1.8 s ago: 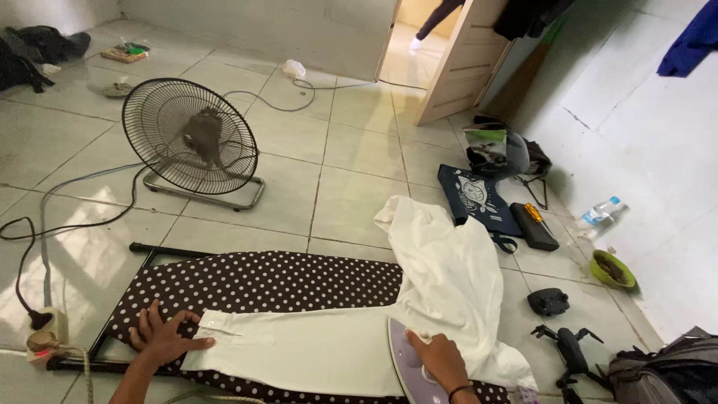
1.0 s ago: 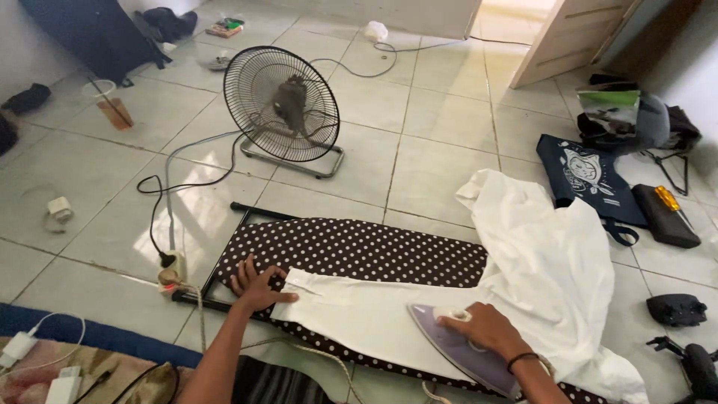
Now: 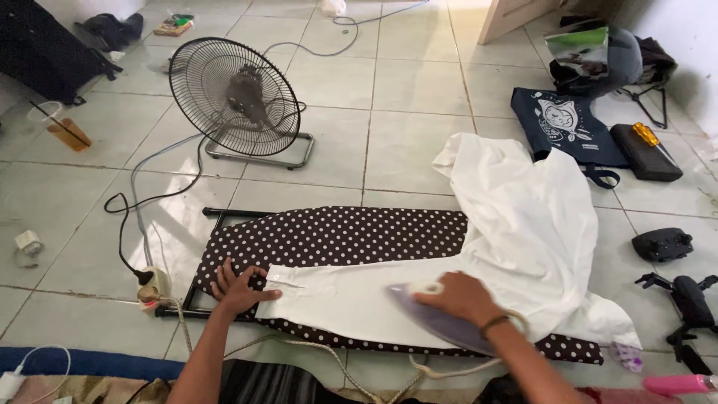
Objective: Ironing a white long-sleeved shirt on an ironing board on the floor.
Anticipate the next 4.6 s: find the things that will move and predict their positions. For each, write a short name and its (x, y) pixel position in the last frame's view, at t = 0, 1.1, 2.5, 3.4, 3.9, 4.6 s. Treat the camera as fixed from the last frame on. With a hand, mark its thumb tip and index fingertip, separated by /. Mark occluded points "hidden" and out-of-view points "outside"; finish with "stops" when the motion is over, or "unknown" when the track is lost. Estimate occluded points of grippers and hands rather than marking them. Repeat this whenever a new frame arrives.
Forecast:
purple and white clothes iron: (442, 318) (328, 311) (325, 307) (492, 313) (480, 305) (480, 333)
left hand: (279, 296)/(263, 279) (280, 295)/(264, 276) (279, 293)/(263, 275) (281, 288)/(267, 268) (294, 283)/(288, 262) (275, 283)/(270, 261)
right hand: (416, 299)/(443, 296) (300, 299)/(331, 291) (299, 299)/(332, 291) (474, 269)/(498, 283) (471, 259)/(471, 252) (457, 312)/(471, 284)

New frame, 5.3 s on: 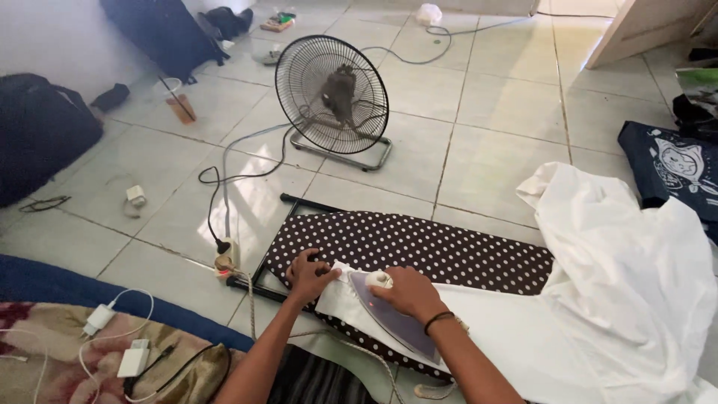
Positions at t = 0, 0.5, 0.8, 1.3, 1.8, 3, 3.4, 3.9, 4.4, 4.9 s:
purple and white clothes iron: (393, 314) (435, 326) (433, 326) (384, 300) (383, 298) (414, 312) (481, 342) (539, 354) (553, 365) (545, 356)
left hand: (339, 273)/(328, 276) (339, 274)/(331, 257) (335, 270)/(332, 259) (338, 269)/(330, 271) (337, 269)/(331, 269) (335, 270)/(328, 272) (334, 269)/(327, 271) (332, 271)/(324, 273) (335, 262)/(328, 266) (332, 263)/(325, 265)
right hand: (372, 289)/(387, 280) (413, 300)/(427, 295) (410, 304)/(423, 295) (357, 274)/(372, 267) (358, 271)/(374, 260) (393, 279)/(410, 276) (463, 302)/(482, 301) (529, 305)/(553, 309) (544, 325)/(569, 330) (536, 310)/(561, 319)

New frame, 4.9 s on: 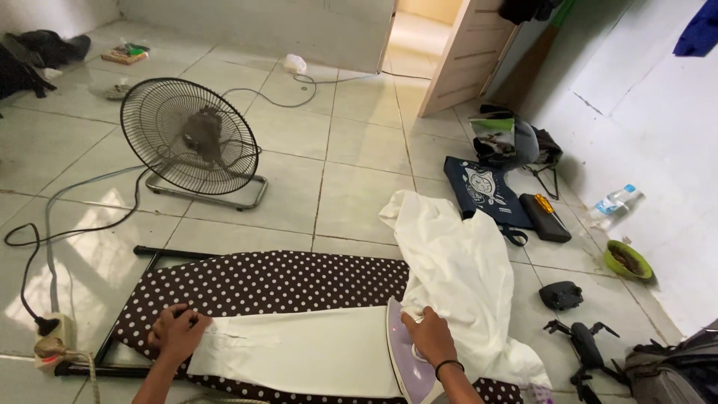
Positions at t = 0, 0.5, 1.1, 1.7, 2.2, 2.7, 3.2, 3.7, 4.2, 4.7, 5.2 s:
purple and white clothes iron: (414, 353) (412, 349) (411, 347) (408, 342) (409, 348) (384, 368) (276, 368) (331, 371) (397, 368) (421, 356) (428, 386)
left hand: (210, 317)/(201, 321) (208, 317)/(200, 320) (213, 316)/(203, 320) (210, 320)/(199, 321) (224, 313)/(213, 309) (215, 336)/(217, 314) (217, 337)/(213, 313) (234, 331)/(231, 306) (247, 346)/(242, 320) (232, 333)/(202, 320) (218, 325)/(209, 326)
right hand: (401, 316)/(422, 318) (400, 311)/(418, 316) (399, 310)/(418, 312) (397, 308)/(418, 304) (394, 311)/(413, 312) (362, 353)/(372, 340) (248, 364)/(266, 345) (308, 356)/(322, 337) (379, 331)/(397, 328) (406, 317)/(427, 320) (414, 362)/(431, 353)

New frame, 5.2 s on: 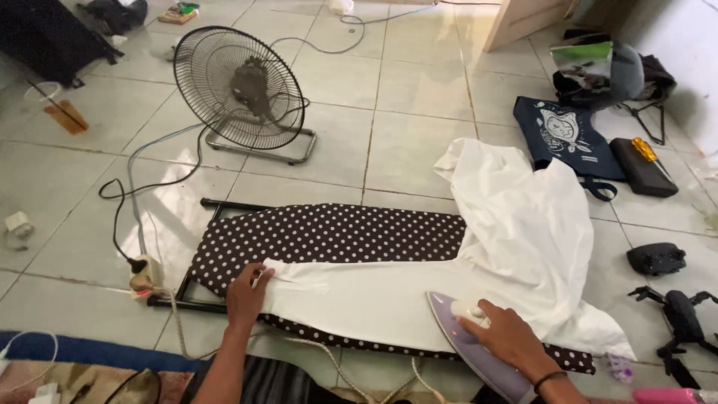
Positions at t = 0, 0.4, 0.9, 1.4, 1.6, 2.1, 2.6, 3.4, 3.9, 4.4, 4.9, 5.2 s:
purple and white clothes iron: (477, 343) (436, 321) (474, 324) (473, 324) (474, 325) (467, 309) (459, 302) (400, 316) (398, 302) (445, 295) (444, 306) (461, 312)
left hand: (272, 271)/(264, 271) (276, 274)/(260, 271) (274, 274)/(260, 272) (269, 271)/(258, 272) (250, 265)/(257, 269) (242, 259)/(252, 266) (269, 273)/(257, 264) (271, 276)/(260, 272) (273, 277)/(268, 279) (270, 274)/(265, 257) (268, 275)/(258, 268) (267, 269)/(252, 252)
right hand: (463, 319)/(482, 311) (417, 291)/(436, 287) (458, 284)/(477, 290) (457, 286)/(477, 289) (457, 287)/(477, 289) (455, 278)/(473, 283) (450, 274)/(470, 280) (395, 310)/(413, 296) (389, 288)/(405, 284) (444, 282)/(458, 288) (433, 270)/(448, 275) (448, 274)/(464, 280)

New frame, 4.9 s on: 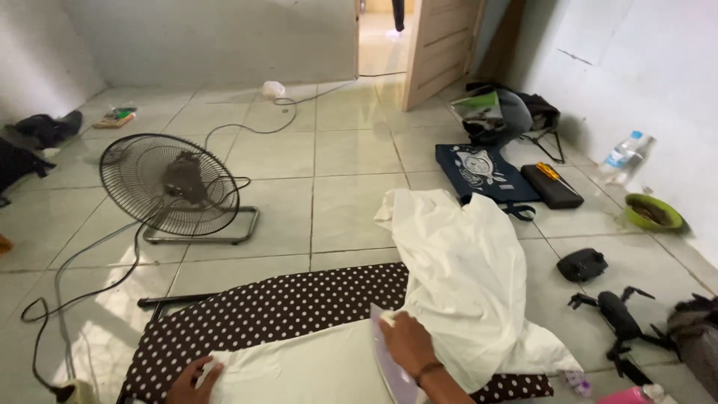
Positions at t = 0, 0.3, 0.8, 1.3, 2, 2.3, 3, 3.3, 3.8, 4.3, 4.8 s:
purple and white clothes iron: (398, 356) (414, 358) (421, 363) (425, 348) (302, 370) (298, 373) (429, 366) (439, 373) (442, 376) (442, 376) (409, 371)
left hand: (221, 365)/(210, 360) (217, 360)/(199, 344) (217, 361)/(201, 349) (218, 362)/(202, 356) (217, 356)/(210, 364) (217, 357)/(209, 366) (218, 356)/(211, 365) (221, 348)/(208, 350) (392, 336)/(392, 349) (346, 333)/(338, 329) (239, 376)/(230, 349)
right hand: (379, 320)/(397, 322) (392, 321)/(411, 324) (403, 322)/(420, 322) (406, 303)/(425, 312) (275, 350)/(293, 343) (264, 347)/(287, 346) (409, 324)/(430, 325) (416, 329)/(436, 335) (491, 315)/(476, 341) (483, 347)/(490, 369) (406, 357)/(403, 327)

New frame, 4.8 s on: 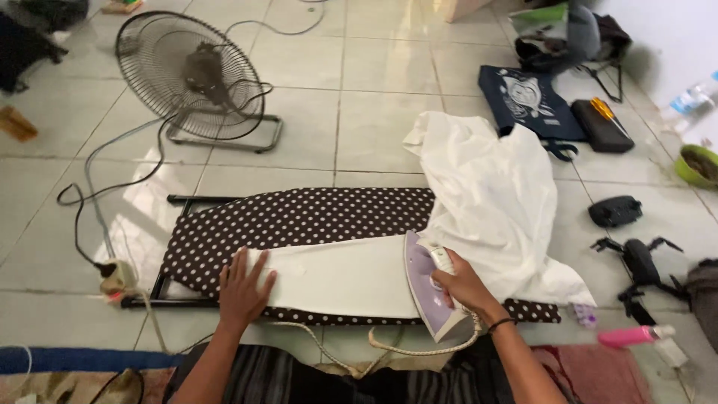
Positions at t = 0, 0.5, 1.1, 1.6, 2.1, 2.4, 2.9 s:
purple and white clothes iron: (435, 286) (345, 287) (343, 282) (317, 261) (199, 221) (191, 225) (204, 238)
left hand: (273, 275)/(264, 251) (275, 275)/(266, 251) (314, 242)/(325, 260) (289, 212)/(308, 239) (189, 231)/(170, 216) (168, 231)/(191, 243) (199, 264)/(214, 264)
right hand: (434, 275)/(431, 249) (336, 268)/(345, 243) (416, 282)/(430, 259) (420, 273)/(433, 252) (426, 273)/(437, 252) (421, 279)/(430, 260) (424, 277)/(434, 256)

